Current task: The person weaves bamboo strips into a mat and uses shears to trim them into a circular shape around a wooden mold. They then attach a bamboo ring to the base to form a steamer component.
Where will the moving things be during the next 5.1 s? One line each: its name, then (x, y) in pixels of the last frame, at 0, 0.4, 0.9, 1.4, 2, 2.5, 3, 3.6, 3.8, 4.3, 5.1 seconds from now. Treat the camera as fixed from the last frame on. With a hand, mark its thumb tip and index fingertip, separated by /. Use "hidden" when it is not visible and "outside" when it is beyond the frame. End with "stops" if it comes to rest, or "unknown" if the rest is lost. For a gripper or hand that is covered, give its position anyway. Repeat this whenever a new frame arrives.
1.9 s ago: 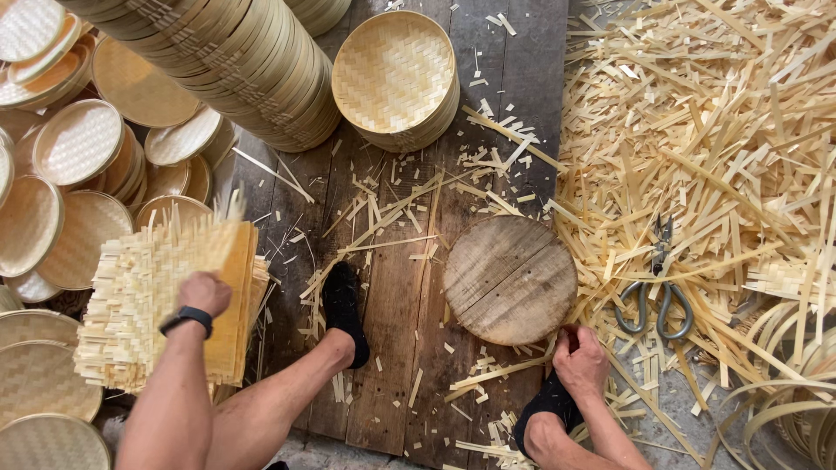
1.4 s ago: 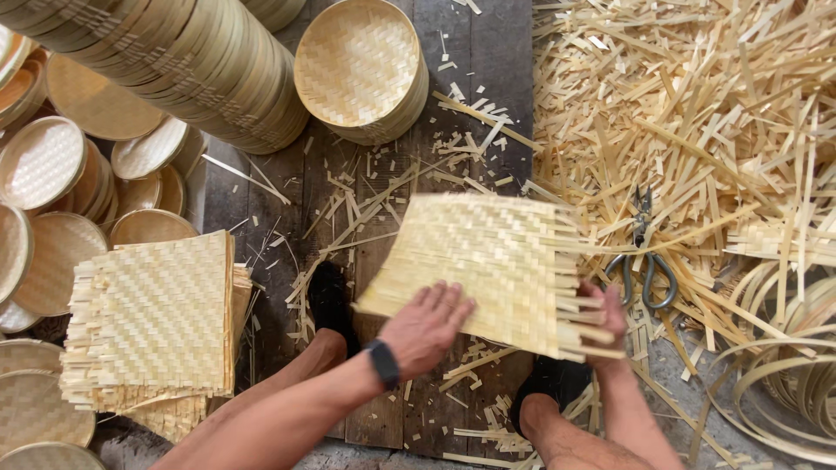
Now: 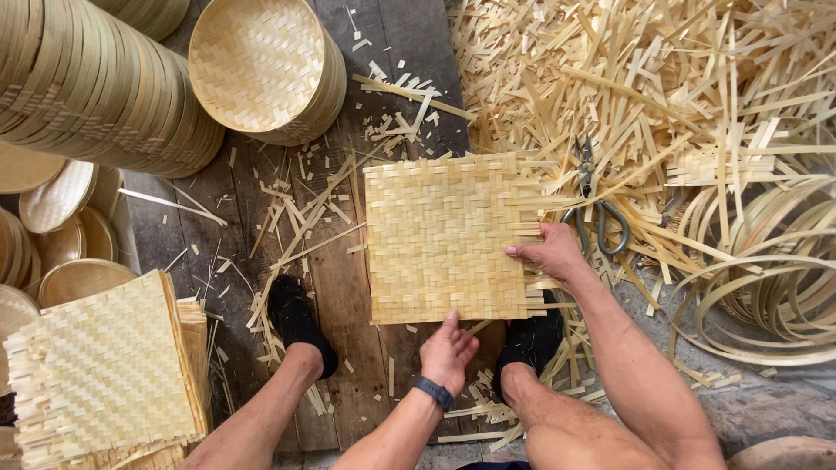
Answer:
thin bamboo ring: hidden hidden (833, 311) (789, 293) (522, 287) (506, 331) (494, 315) (462, 215) (454, 215) (452, 230) (461, 274)
left hand: (451, 315)/(455, 321) (449, 312)/(451, 312) (472, 317)/(476, 324) (541, 302)/(540, 296) (416, 223)/(434, 242) (443, 290)/(430, 316) (390, 247)/(394, 275) (342, 238)/(376, 240) (348, 246)/(371, 251) (384, 269)/(366, 251) (345, 238)/(355, 262)
right hand: (509, 253)/(515, 242) (547, 237)/(562, 230) outside outside (644, 219)/(617, 231) (560, 280)/(595, 308) (566, 220)/(600, 266) (588, 183)/(549, 212) (570, 194)/(540, 200) (572, 191)/(536, 202) (548, 206)/(554, 248)

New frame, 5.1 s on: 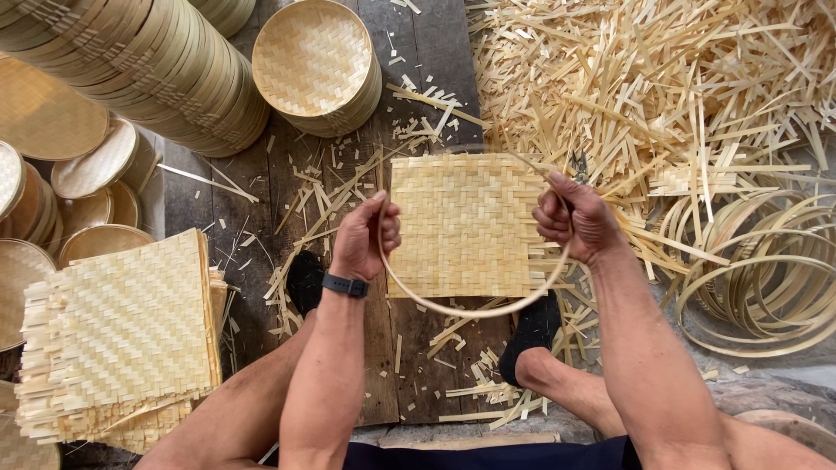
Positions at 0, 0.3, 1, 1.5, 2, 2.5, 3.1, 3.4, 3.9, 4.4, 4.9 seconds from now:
square woven bamboo mat: (465, 226) (465, 226) (465, 226) (465, 226) (465, 226) (465, 226) (465, 226) (465, 226) (465, 226) (465, 226) (463, 199)
thin bamboo ring: (474, 231) (480, 275) (474, 270) (465, 217) (463, 200) (455, 217) (454, 219) (453, 216) (456, 217) (454, 220) (464, 209)
left hand: (379, 192)/(384, 214) (439, 207)/(426, 234) (406, 212)/(407, 233) (371, 189)/(395, 204) (370, 196)/(383, 209) (396, 224)/(389, 217) (395, 223)/(388, 214) (395, 222)/(387, 216) (397, 223)/(391, 219) (396, 222)/(390, 218) (454, 154)/(455, 148)
right hand: (551, 178)/(553, 214) (523, 202)/(538, 230) (519, 197)/(535, 222) (550, 180)/(526, 202) (546, 181)/(525, 192) (516, 218)/(521, 201) (514, 219)/(520, 211) (514, 217)/(520, 208) (516, 218)/(522, 209) (511, 222)/(519, 215) (449, 261)/(435, 217)

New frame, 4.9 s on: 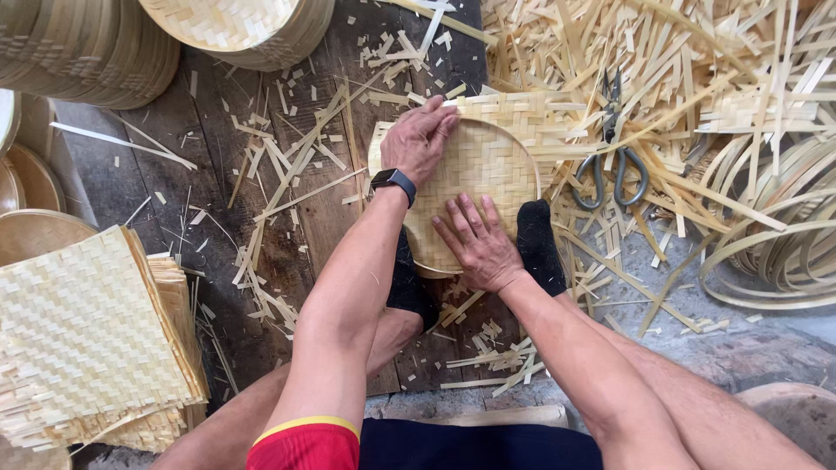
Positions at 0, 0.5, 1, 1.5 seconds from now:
square woven bamboo mat: (468, 180) (465, 185) (451, 195) (453, 204)
right hand: (455, 258)/(434, 213) (418, 268)/(425, 220) (457, 145)/(472, 115) (497, 109)/(505, 109)

